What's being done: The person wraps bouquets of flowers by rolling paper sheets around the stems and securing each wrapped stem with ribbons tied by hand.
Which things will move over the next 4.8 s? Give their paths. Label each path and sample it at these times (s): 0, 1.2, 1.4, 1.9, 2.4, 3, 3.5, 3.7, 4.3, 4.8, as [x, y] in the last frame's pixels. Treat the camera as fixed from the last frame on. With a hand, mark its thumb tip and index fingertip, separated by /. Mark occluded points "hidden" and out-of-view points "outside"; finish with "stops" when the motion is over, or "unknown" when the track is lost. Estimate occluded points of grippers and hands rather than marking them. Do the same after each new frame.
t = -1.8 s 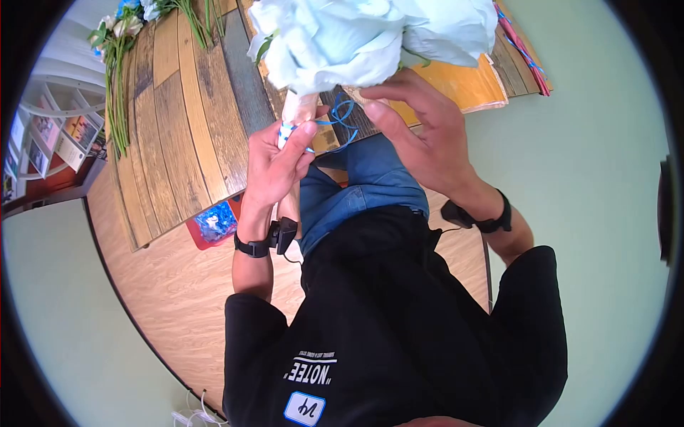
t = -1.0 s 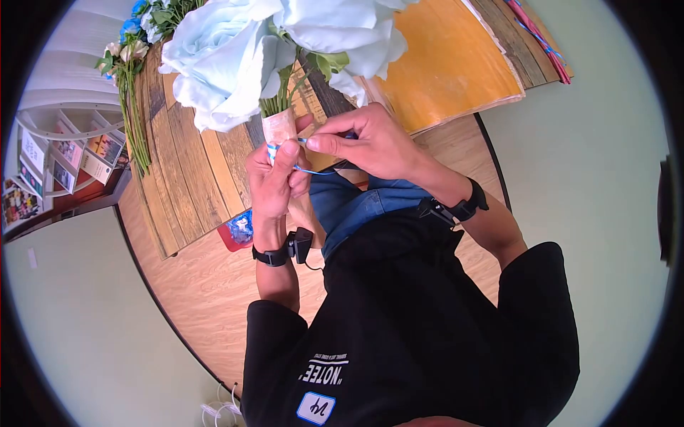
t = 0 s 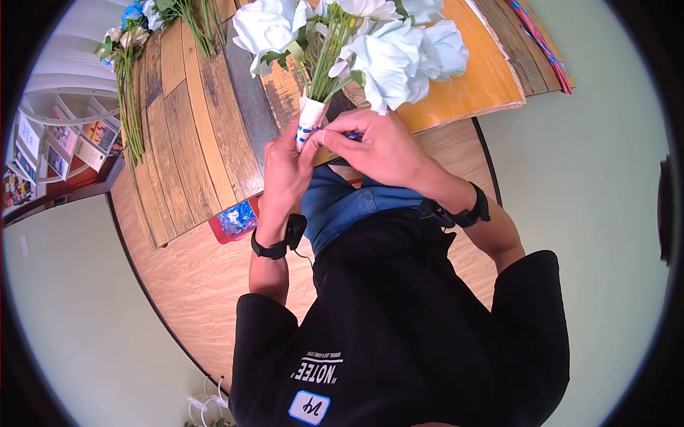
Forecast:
paper-wrapped bouquet of pale blue roses and white daisies: [318, 90] [387, 40] [363, 109] [350, 106] [355, 116] [358, 114] [281, 99] [261, 104] [267, 100] [311, 97]
thin blue ribbon: [313, 131] [399, 172] [314, 138] [312, 120] [301, 127] [309, 120] [299, 134] [292, 138] [292, 138] [315, 134]
left hand: [323, 135]/[310, 110] [336, 143]/[327, 127] [335, 144]/[315, 108] [333, 149]/[280, 112] [335, 152]/[303, 109] [335, 153]/[322, 114] [291, 135]/[300, 123] [276, 142]/[293, 121] [281, 136]/[296, 120] [318, 140]/[313, 130]
right hand: [324, 139]/[323, 134] [273, 151]/[289, 145] [245, 106]/[273, 112] [291, 66]/[281, 63] [262, 95]/[263, 100] [262, 68]/[260, 61] [355, 230]/[346, 216] [354, 139]/[354, 119] [311, 144]/[310, 154] [332, 146]/[329, 148]

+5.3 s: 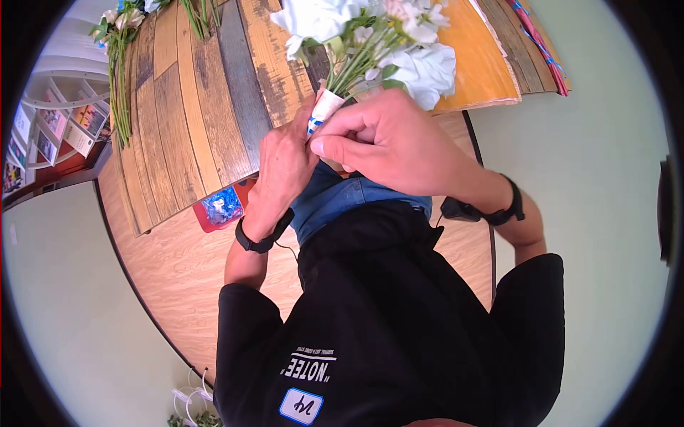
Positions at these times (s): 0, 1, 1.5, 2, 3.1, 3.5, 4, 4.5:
paper-wrapped bouquet of pale blue roses and white daisies: [338, 83] [367, 97] [377, 108] [344, 99] [275, 72] [280, 67] [317, 68] [365, 97]
thin blue ribbon: [314, 124] [326, 117] [317, 104] [311, 132] [295, 108] [301, 101] [315, 108] [340, 108]
left hand: [318, 129]/[314, 91] [331, 132]/[292, 79] [338, 141]/[334, 94] [326, 135]/[323, 102] [284, 106]/[301, 92] [291, 102]/[296, 84] [313, 112]/[297, 76] [337, 118]/[309, 73]
right hand: [325, 146]/[324, 151] [285, 44]/[302, 55] [415, 88]/[434, 100] outside/[284, 14] [310, 113]/[314, 121] [333, 114]/[333, 115] [335, 135]/[333, 132] [332, 82]/[345, 97]

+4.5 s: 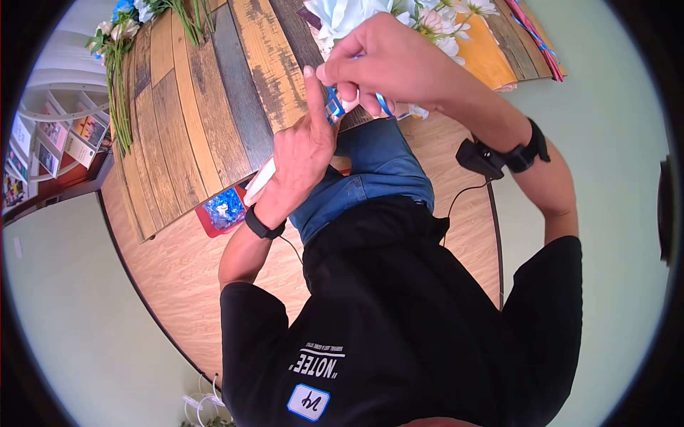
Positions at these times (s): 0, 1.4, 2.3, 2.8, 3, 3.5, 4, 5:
paper-wrapped bouquet of pale blue roses and white daisies: [358, 91] [318, 71] [270, 63] [253, 59] [246, 61] [210, 69] [217, 72] [244, 70]
thin blue ribbon: [333, 102] [304, 103] [286, 95] [281, 94] [280, 93] [250, 97] [226, 120] [262, 106]
left hand: [332, 114]/[301, 70] [318, 105]/[316, 92] [275, 96]/[286, 81] [258, 93]/[273, 79] [253, 95]/[267, 81] [219, 104]/[235, 83] [222, 109]/[243, 86] [255, 113]/[264, 87]
right hand: [322, 76]/[337, 90] [295, 53]/[341, 71] [305, 89]/[307, 107] [323, 104]/[322, 112] [333, 91]/[332, 102] [355, 94]/[357, 86] [369, 79]/[382, 69] [293, 117]/[293, 117]

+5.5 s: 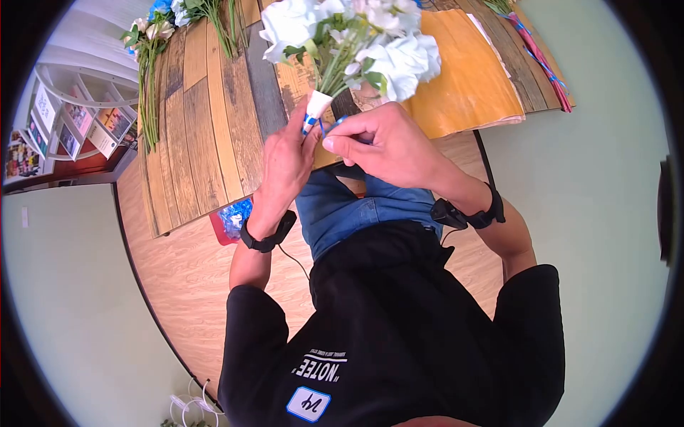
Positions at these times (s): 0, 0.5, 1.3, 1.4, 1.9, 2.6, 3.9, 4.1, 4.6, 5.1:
paper-wrapped bouquet of pale blue roses and white daisies: [326, 85] [389, 65] [362, 149] [366, 153] [300, 111] [281, 86] [305, 85] [304, 84] [294, 89] [290, 89]
thin blue ribbon: [316, 122] [352, 147] [326, 172] [326, 175] [288, 145] [296, 117] [308, 107] [306, 108] [289, 111] [287, 114]
left hand: [319, 128]/[308, 92] [338, 146]/[340, 123] [337, 177]/[343, 194] [337, 186]/[343, 206] [290, 146]/[318, 168] [286, 107]/[303, 117] [305, 129]/[304, 115] [298, 127]/[298, 114] [294, 119]/[294, 116] [285, 120]/[284, 115]
right hand: [331, 142]/[330, 148] [297, 122]/[300, 141] [347, 164]/[341, 120] [329, 168]/[313, 117] [318, 143]/[310, 142] [319, 116]/[322, 122] [327, 104]/[320, 111] [324, 101]/[317, 111] [306, 107]/[301, 116] [305, 109]/[293, 109]

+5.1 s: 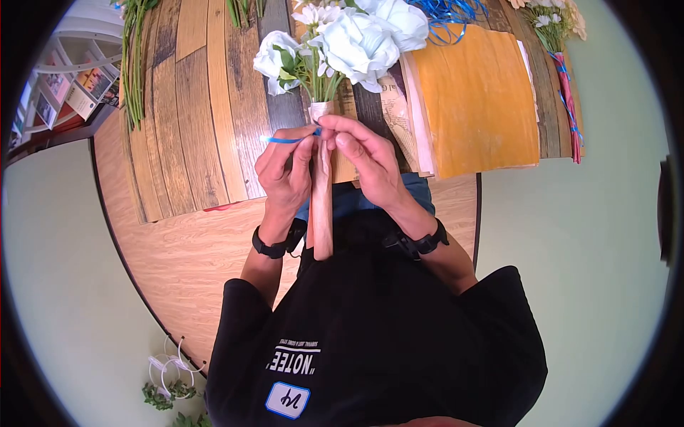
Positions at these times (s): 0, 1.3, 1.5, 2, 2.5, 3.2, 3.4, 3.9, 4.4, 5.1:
paper-wrapped bouquet of pale blue roses and white daisies: [322, 101] [310, 104] [310, 98] [322, 101] [329, 99] [330, 99] [331, 98] [334, 98] stops
thin blue ribbon: [315, 132] [303, 132] [303, 130] [326, 129] [342, 114] [334, 120] stops
left hand: [311, 137]/[310, 131] [288, 133]/[290, 128] [293, 136]/[294, 132] [330, 138]/[324, 119] [333, 133]/[333, 118] [332, 128]/[328, 124] [328, 127]/[324, 127] [333, 129]/[327, 126] [333, 121]/[331, 125] [333, 117]/[334, 120]
right hand: [341, 137]/[322, 127] [313, 137]/[308, 132] [312, 131]/[309, 123] [335, 128]/[334, 125] [341, 125]/[339, 129] [341, 128]/[338, 124] [339, 132]/[341, 122] [344, 128]/[343, 114] [335, 139]/[348, 129] [342, 132]/[351, 120]

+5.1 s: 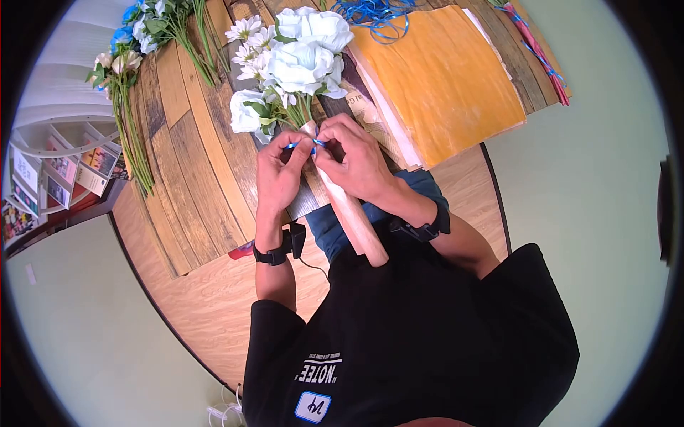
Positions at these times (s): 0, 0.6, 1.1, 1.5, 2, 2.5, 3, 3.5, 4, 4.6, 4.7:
thin blue ribbon: [316, 143] [318, 146] [318, 148] [311, 153] [308, 156] [312, 156] [314, 153] [313, 153] [310, 148] stops
left hand: [310, 141]/[313, 144] [308, 140]/[312, 144] [301, 149]/[305, 150] [290, 156]/[294, 159] [285, 161]/[290, 163] [287, 149]/[296, 152] [291, 147]/[297, 150] [310, 146]/[313, 141] [296, 143]/[305, 147] [290, 144]/[299, 144] [289, 145]/[293, 137]
right hand: [321, 152]/[325, 139] [329, 147]/[329, 139] [336, 147]/[336, 149] [339, 151]/[338, 152] [336, 145]/[331, 150] [321, 139]/[320, 152] [329, 130]/[321, 149] [332, 133]/[320, 155] [318, 159]/[313, 150] [315, 154]/[313, 154] [318, 153]/[314, 153]

